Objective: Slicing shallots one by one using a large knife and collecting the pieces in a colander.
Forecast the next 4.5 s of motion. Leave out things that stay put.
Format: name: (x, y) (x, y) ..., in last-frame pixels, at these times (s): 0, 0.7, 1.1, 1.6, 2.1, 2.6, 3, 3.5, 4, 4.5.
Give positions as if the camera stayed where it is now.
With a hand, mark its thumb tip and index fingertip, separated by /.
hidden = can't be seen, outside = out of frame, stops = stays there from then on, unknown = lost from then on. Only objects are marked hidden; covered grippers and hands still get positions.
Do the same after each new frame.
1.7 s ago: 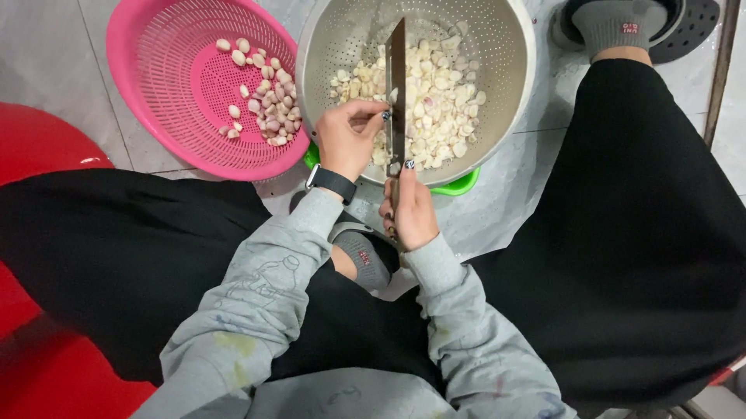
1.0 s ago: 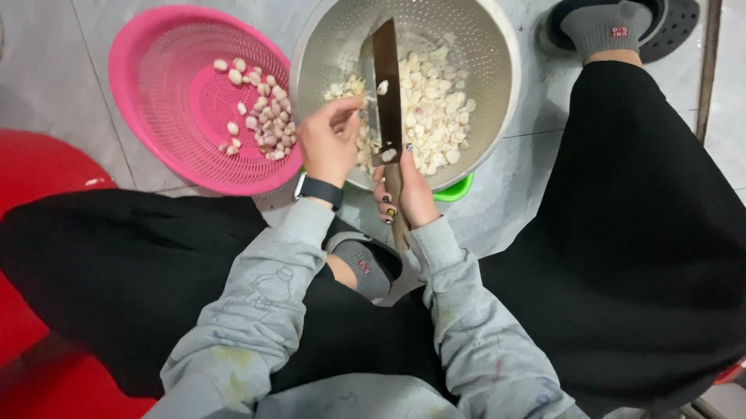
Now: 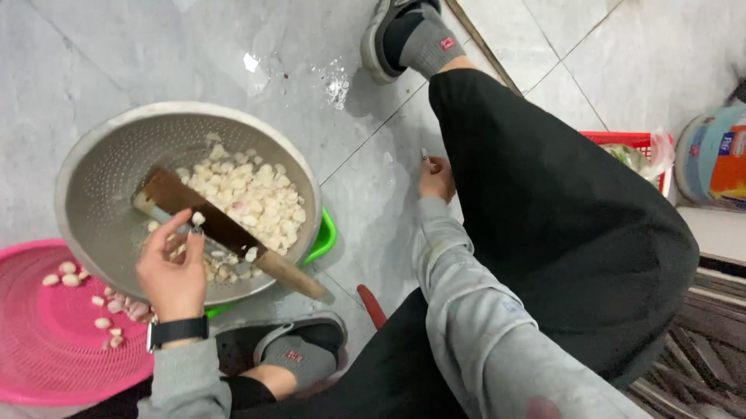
large knife with wooden handle: (228, 236) (228, 236) (228, 236) (228, 236) (235, 231) (190, 305) (190, 313) (160, 333) (163, 322) (168, 329)
few peeled shallots: hidden hidden hidden hidden (150, 237) (73, 292) (176, 274) (208, 254) (217, 252) (215, 249)
left hand: (197, 240)/(186, 214) (189, 248)/(176, 224) (68, 276)/(43, 263) (163, 239)/(139, 239) (142, 235)/(145, 230) (28, 280)/(62, 284) (184, 271)/(178, 247) (207, 252)/(201, 243) stops
right hand: (426, 160)/(429, 160) (428, 154)/(429, 159) (357, 134)/(362, 130) (295, 217)/(301, 195) (287, 222)/(302, 209) (276, 278)/(291, 288) (272, 275)/(293, 293) (266, 269)/(270, 307) (265, 272)/(270, 305) (268, 285)/(275, 318)

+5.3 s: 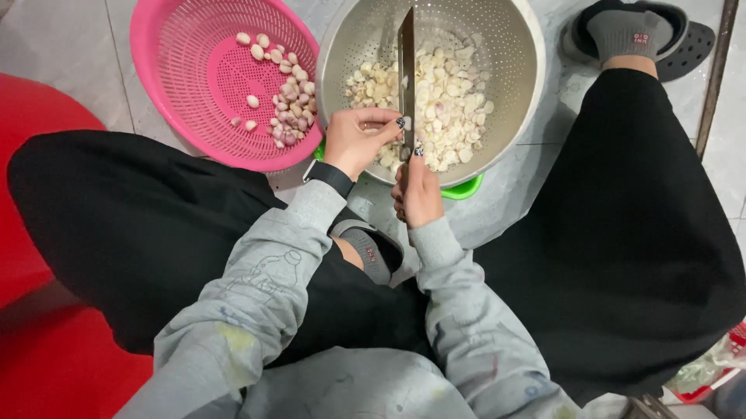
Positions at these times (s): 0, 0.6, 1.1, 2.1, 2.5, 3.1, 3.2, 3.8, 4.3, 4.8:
large knife with wooden handle: (408, 123) (410, 126) (412, 127) (408, 138) (407, 134) (424, 136) (424, 137) (408, 136) (407, 139) (412, 130)
few peeled shallots: (401, 120) (404, 123) (405, 124) (399, 123) (403, 125) (355, 112) (369, 108) (388, 105) (392, 113) (400, 123)
left hand: (396, 123)/(396, 118) (401, 130)/(401, 123) (399, 130)/(401, 123) (394, 127)/(394, 124) (398, 129)/(399, 123) (367, 100)/(369, 95) (367, 97)/(371, 98) (385, 111)/(383, 99) (389, 117)/(386, 105) (399, 125)/(395, 116)
right hand: (423, 150)/(400, 181) (424, 153)/(403, 180) (425, 156)/(401, 186) (420, 167)/(397, 198) (422, 160)/(399, 190) (442, 157)/(413, 186) (443, 158)/(413, 187) (428, 162)/(399, 194) (427, 167)/(398, 196) (428, 161)/(398, 191)

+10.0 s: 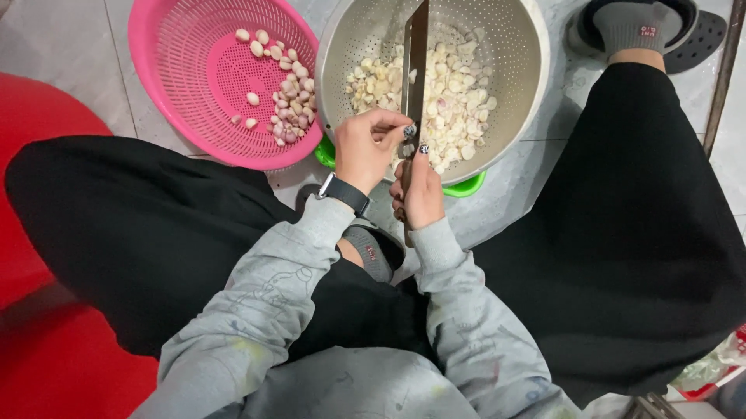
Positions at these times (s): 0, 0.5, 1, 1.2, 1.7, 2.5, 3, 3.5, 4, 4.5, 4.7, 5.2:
large knife with wooden handle: (413, 120) (404, 134) (405, 131) (406, 130) (411, 138) (429, 148) (422, 152) (411, 152) (418, 159) (411, 161) (415, 134) (415, 133)
few peeled shallots: (410, 127) (394, 114) (398, 116) (398, 114) hidden hidden hidden hidden hidden hidden hidden hidden
single peeled shallot: hidden hidden hidden hidden hidden hidden (275, 43) (395, 129) (406, 129) (397, 123) (413, 136) (413, 134)
left hand: (403, 130)/(407, 121) (387, 117)/(392, 109) (392, 120)/(395, 112) (391, 119)/(393, 112) (383, 115)/(394, 100) (272, 48)/(279, 57) (275, 50)/(259, 42) (385, 135)/(387, 111) (400, 134)/(399, 120) (391, 125)/(390, 115) (410, 136)/(407, 126) (406, 133)/(405, 124)
right hand: (426, 148)/(398, 177) (419, 166)/(391, 195) (420, 162)/(394, 190) (422, 159)/(394, 189) (426, 155)/(399, 182) (446, 159)/(423, 188) (439, 159)/(414, 189) (435, 173)/(399, 203) (432, 191)/(403, 217) (426, 189)/(399, 219) (431, 161)/(403, 190) (429, 161)/(404, 188)

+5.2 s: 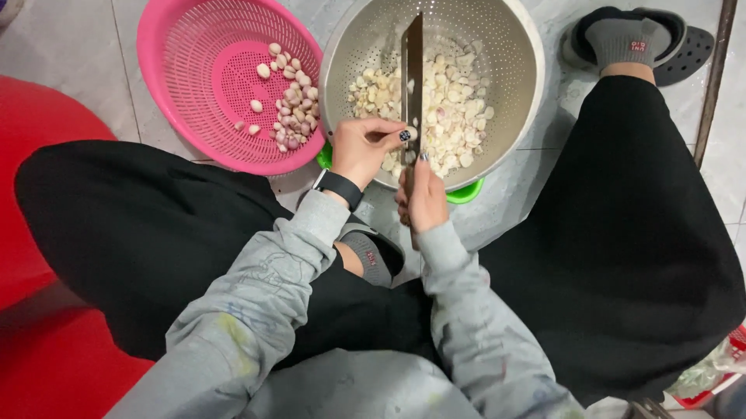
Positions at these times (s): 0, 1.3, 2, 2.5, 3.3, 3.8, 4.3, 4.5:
large knife with wooden handle: (413, 130) (407, 156) (408, 141) (406, 153) (406, 155) (404, 149) (427, 137) (443, 134)
single peeled shallot: (410, 133) (395, 121) (394, 123) (394, 121) (396, 121) (397, 119) hidden hidden
left hand: (404, 131)/(402, 123) (388, 125)/(388, 117) (390, 128)/(389, 120) (388, 125)/(388, 120) (389, 126)/(392, 118) (387, 125)/(391, 117) (327, 98)/(335, 64) (281, 94)/(281, 80)
right hand: (427, 158)/(402, 184) (422, 184)/(395, 214) (425, 167)/(398, 196) (421, 179)/(395, 208) (421, 182)/(395, 209) (417, 174)/(391, 203) (446, 157)/(414, 182) (463, 152)/(429, 179)

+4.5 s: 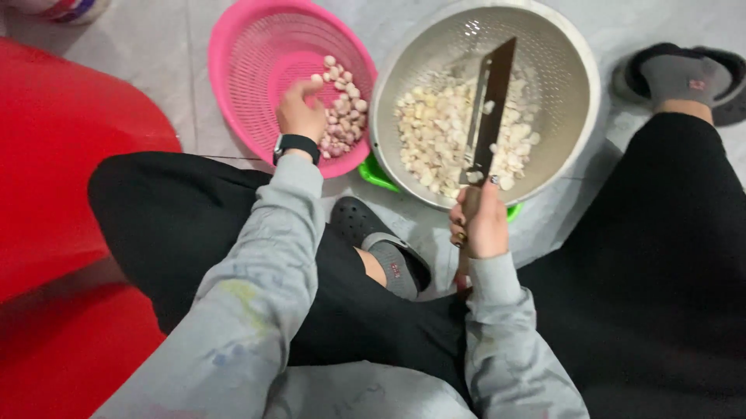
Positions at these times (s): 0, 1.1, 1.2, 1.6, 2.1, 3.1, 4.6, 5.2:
large knife with wooden handle: (479, 156) (475, 152) (474, 151) (469, 151) (466, 154) (470, 153) (459, 154) (459, 149)
handful of peeled shallots: hidden (329, 91) (339, 90) (400, 114) (420, 115) (439, 122) (436, 127) (434, 132)
left hand: (320, 102)/(322, 89) (307, 65)/(334, 70) (322, 65)/(345, 75) (394, 104)/(405, 93) (419, 117)/(424, 98) (448, 125)/(441, 107) (440, 129)/(441, 115) (442, 131)/(440, 117)
right hand: (498, 176)/(460, 199) (495, 171)/(459, 195) (493, 169)/(458, 195) (489, 173)/(454, 198) (485, 175)/(449, 201) (488, 176)/(451, 203) (469, 185)/(439, 212) (469, 181)/(441, 209)

